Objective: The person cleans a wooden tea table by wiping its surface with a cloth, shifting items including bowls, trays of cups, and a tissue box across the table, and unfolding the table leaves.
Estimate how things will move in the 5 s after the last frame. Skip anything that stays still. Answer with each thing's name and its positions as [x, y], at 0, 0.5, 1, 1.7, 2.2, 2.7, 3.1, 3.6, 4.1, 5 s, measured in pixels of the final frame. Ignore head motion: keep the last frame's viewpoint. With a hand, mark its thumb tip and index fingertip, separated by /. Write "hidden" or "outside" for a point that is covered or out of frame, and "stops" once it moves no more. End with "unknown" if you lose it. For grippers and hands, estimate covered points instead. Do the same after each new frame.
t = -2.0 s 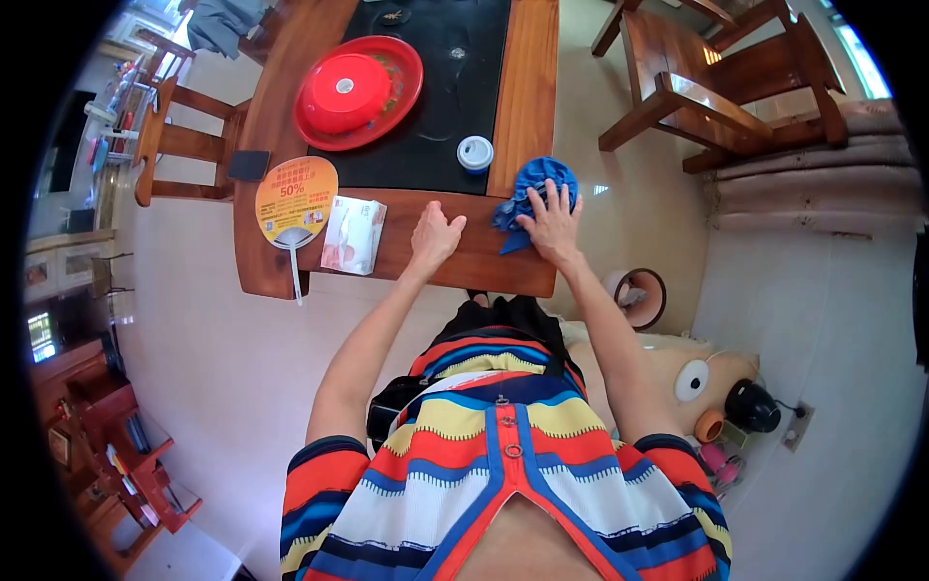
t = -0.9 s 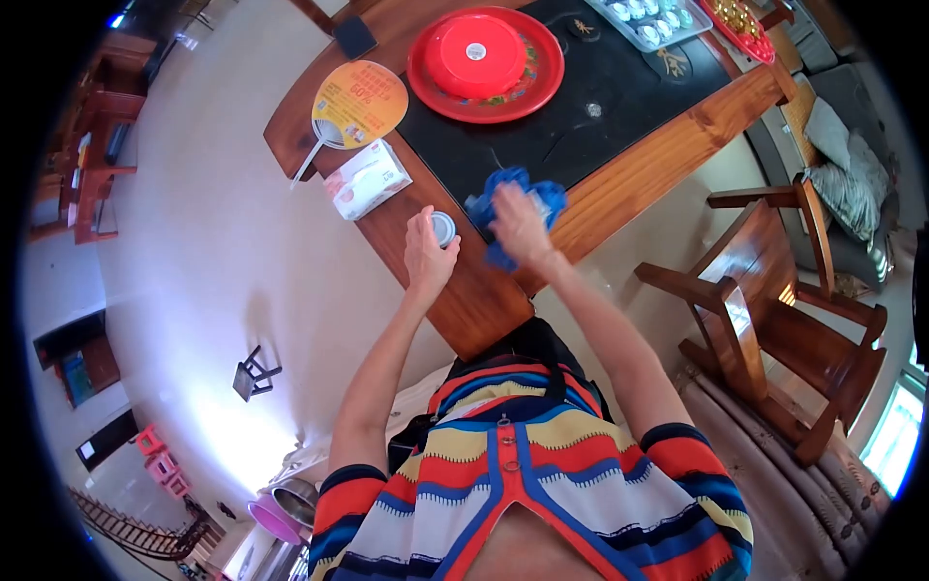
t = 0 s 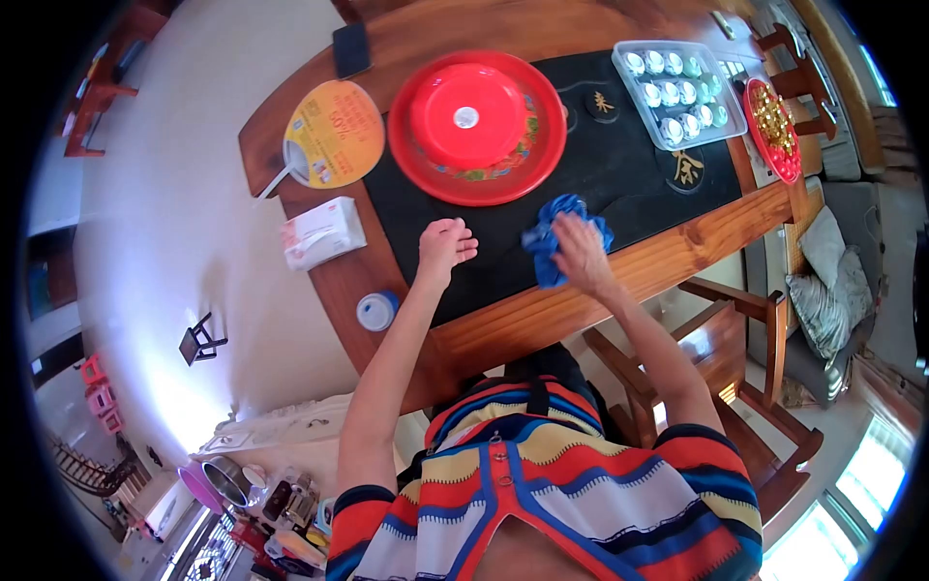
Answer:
blue cloth: [565, 237] [599, 87] [552, 68] [542, 4] [398, 53] [550, 37] [594, 140] [602, 189] [594, 222] [596, 219]
red round tray with upturned red bowl: [475, 126] [478, 126] [484, 170] [483, 165] [482, 166] [489, 161] [496, 160] [503, 176] [497, 181] [500, 302]
left hand: [461, 218]/[458, 222] [469, 194]/[461, 190] [469, 248]/[460, 243] [449, 242]/[437, 249] [447, 239]/[430, 238] [455, 233]/[441, 229] [461, 231]/[451, 223] [475, 245]/[460, 232] [474, 248]/[456, 232] [468, 365]/[452, 349]
right hand: [554, 258]/[553, 227] [598, 98]/[608, 78] [542, 66]/[555, 51] [538, 2]/outside [391, 61]/[390, 46] [549, 46]/[550, 27] [597, 157]/[589, 136] [603, 197]/[600, 176] [574, 200]/[575, 192] [590, 208]/[593, 202]

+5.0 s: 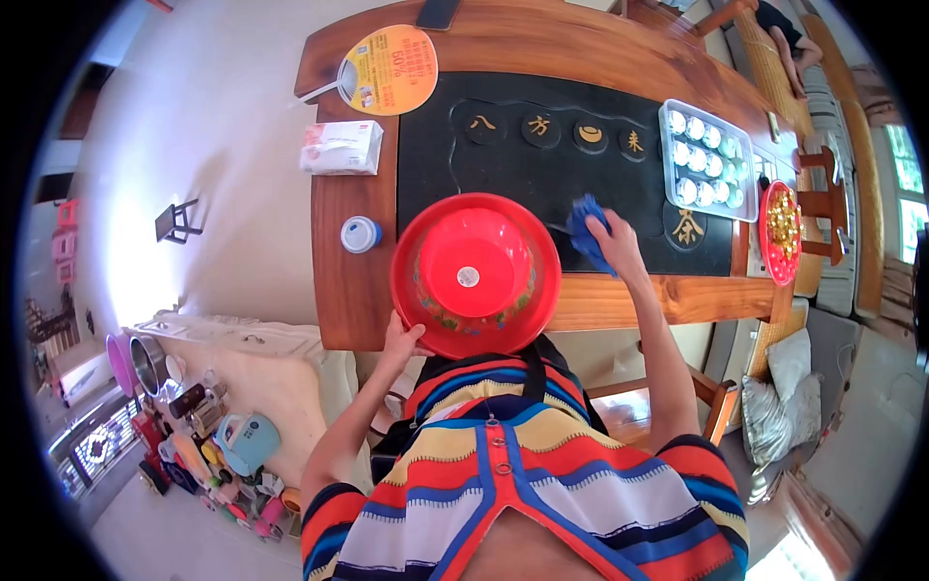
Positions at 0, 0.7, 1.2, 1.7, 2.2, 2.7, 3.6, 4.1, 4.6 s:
blue cloth: [591, 232] [475, 111] [532, 110] [459, 167] [553, 179] [615, 212] [573, 297] [568, 302] [532, 320]
red round tray with upturned red bowl: [475, 275] [475, 274] [477, 274] [477, 274] [477, 274] [481, 258] [483, 256] [492, 252] [525, 230]
left hand: [422, 324]/[412, 305] [418, 321]/[411, 309] [418, 319]/[410, 307] [420, 318]/[411, 306] [417, 317]/[408, 303] [422, 298]/[413, 287] [424, 292]/[419, 283] [432, 286]/[434, 282] [481, 275]/[487, 270]
right hand: [589, 219]/[593, 217] [483, 109]/[481, 103] [540, 124]/[529, 109] [476, 184]/[460, 176] [560, 205]/[550, 186] [616, 228]/[615, 209] [570, 316]/[579, 299] [545, 322]/[559, 306] [526, 323]/[538, 306]

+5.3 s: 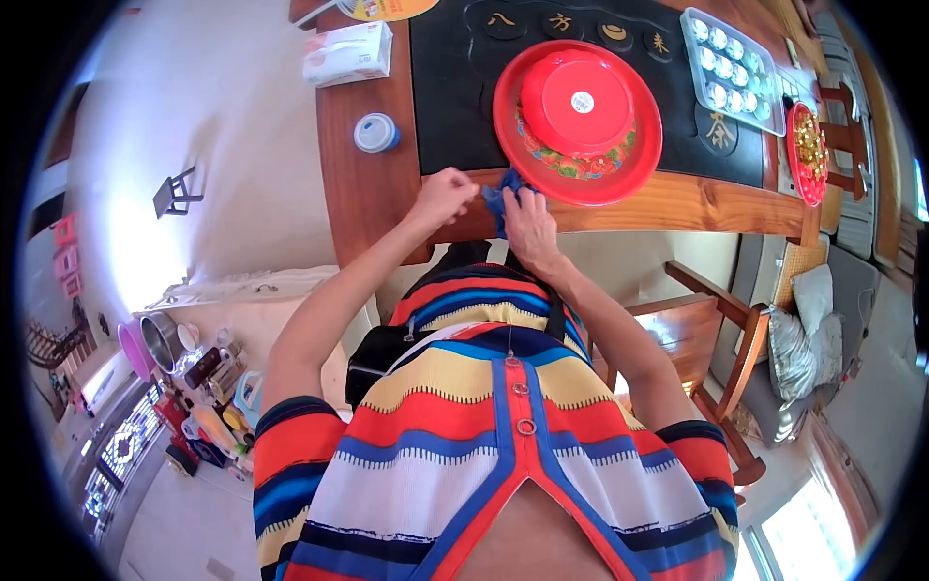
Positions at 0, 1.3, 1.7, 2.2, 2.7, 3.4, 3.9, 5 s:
blue cloth: [505, 198] [441, 155] [400, 105] [330, 120] [352, 141] [424, 77] [418, 57] [360, 62]
small blue container with white lid: [376, 134] [384, 130] [333, 165] [292, 204] [296, 196] [354, 169] stops
white and pink tissue pack: [347, 54] [347, 54] [347, 54] [347, 54] [347, 54] [347, 54] [353, 53] [372, 130]
left hand: [478, 186]/[469, 191] [399, 142]/[370, 109] [346, 173]/[315, 146] [304, 213]/[272, 190] [307, 206]/[278, 179] [372, 194]/[346, 138] [342, 68]/[339, 15] [346, 147]/[355, 97]
right hand: [507, 215]/[506, 193] [456, 188]/[435, 162] [405, 135]/[394, 112] [333, 143]/[321, 125] [366, 155]/[349, 141] [426, 97]/[422, 72] [416, 76]/[409, 53] [373, 72]/[355, 64]

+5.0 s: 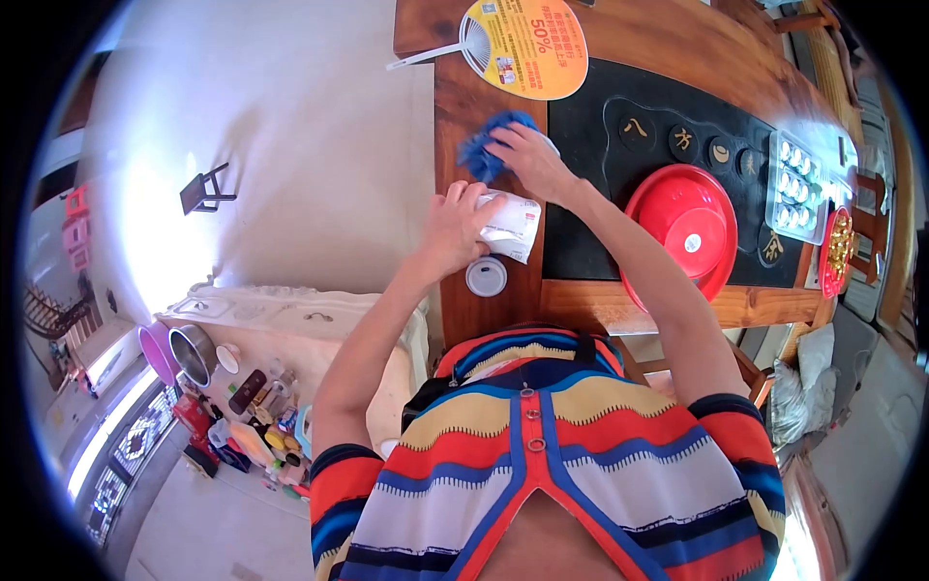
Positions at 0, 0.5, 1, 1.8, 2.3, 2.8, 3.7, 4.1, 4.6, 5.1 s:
blue cloth: [495, 145] [543, 158] [571, 145] [595, 79] [500, 21] [451, 21] [605, 43] [621, 75] [681, 65] [636, 2]
orange and yellow hand fan: [524, 46] [524, 46] [525, 42] [500, 64] [384, 58] [412, 55] [507, 64] [544, 77] stops
left hand: [480, 249]/[500, 201] [492, 235]/[491, 171] [443, 80]/[446, 49] [427, 104]/[425, 97] [413, 102]/[424, 122] [421, 107]/[423, 116] [457, 110]/[447, 102] [482, 96]/[481, 65] [512, 104]/[491, 67] [509, 102]/[491, 66]
right hand: [508, 161]/[490, 148] [553, 182]/[542, 160] [574, 170]/[576, 143] [592, 96]/[598, 74] [498, 38]/[497, 18] [443, 58]/[431, 42] [598, 59]/[609, 42] [614, 93]/[628, 72] [670, 71]/[682, 64] [630, 5]/outside

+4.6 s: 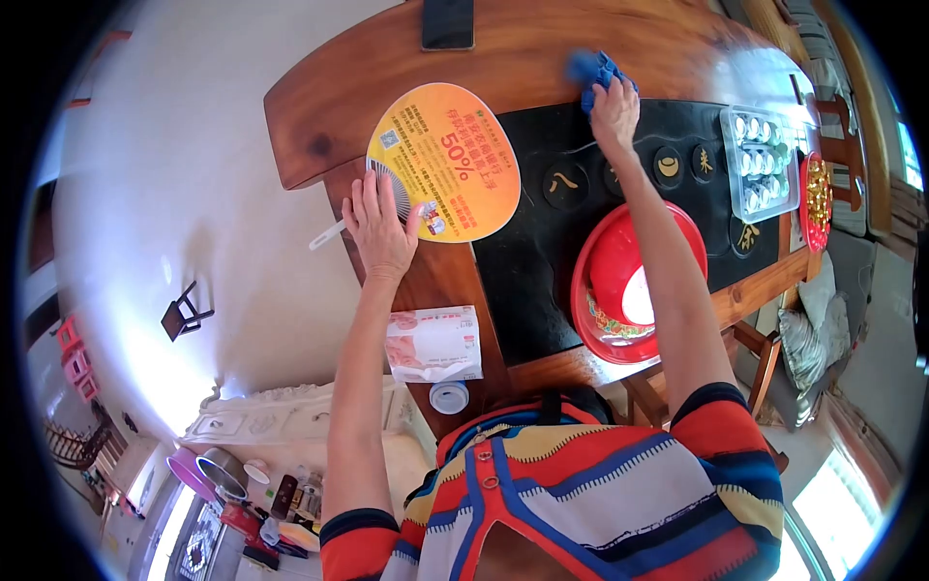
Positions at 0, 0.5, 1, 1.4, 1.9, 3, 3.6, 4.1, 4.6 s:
blue cloth: [598, 78] [526, 18] [635, 48] [610, 113] [608, 129] [685, 169] [702, 154] [708, 187] [706, 221]
left hand: [418, 208]/[382, 177] [415, 207]/[381, 175] [417, 208]/[384, 176] [414, 205]/[384, 176] [412, 203]/[384, 174] [684, 269]/[681, 240] stops
right hand: [587, 91]/[599, 77] [519, 24]/[522, 6] [623, 53]/[635, 47] [606, 137]/[619, 111] [620, 153]/[613, 137] [691, 188]/[688, 178] [698, 170]/[702, 157] [702, 210]/[710, 195] [705, 245]/[707, 230]

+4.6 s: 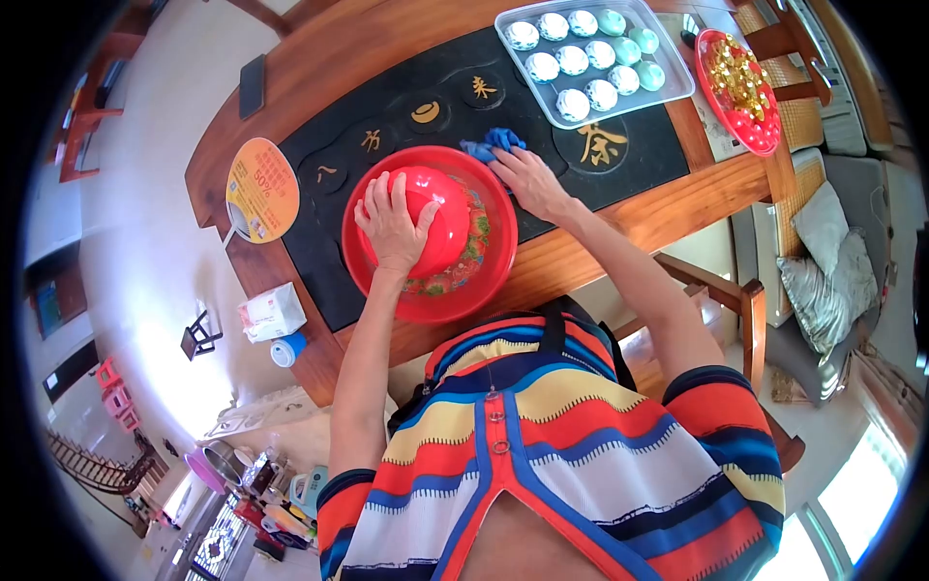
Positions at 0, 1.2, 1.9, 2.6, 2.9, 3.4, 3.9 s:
blue cloth: [493, 147] [486, 133] [480, 128] [458, 78] [468, 117] [426, 100] [404, 127]
right hand: [508, 174]/[497, 156] [496, 150]/[484, 135] [484, 148]/[476, 136] [465, 92]/[471, 76] [482, 138]/[471, 116] [423, 107]/[422, 94] [416, 144]/[412, 141]

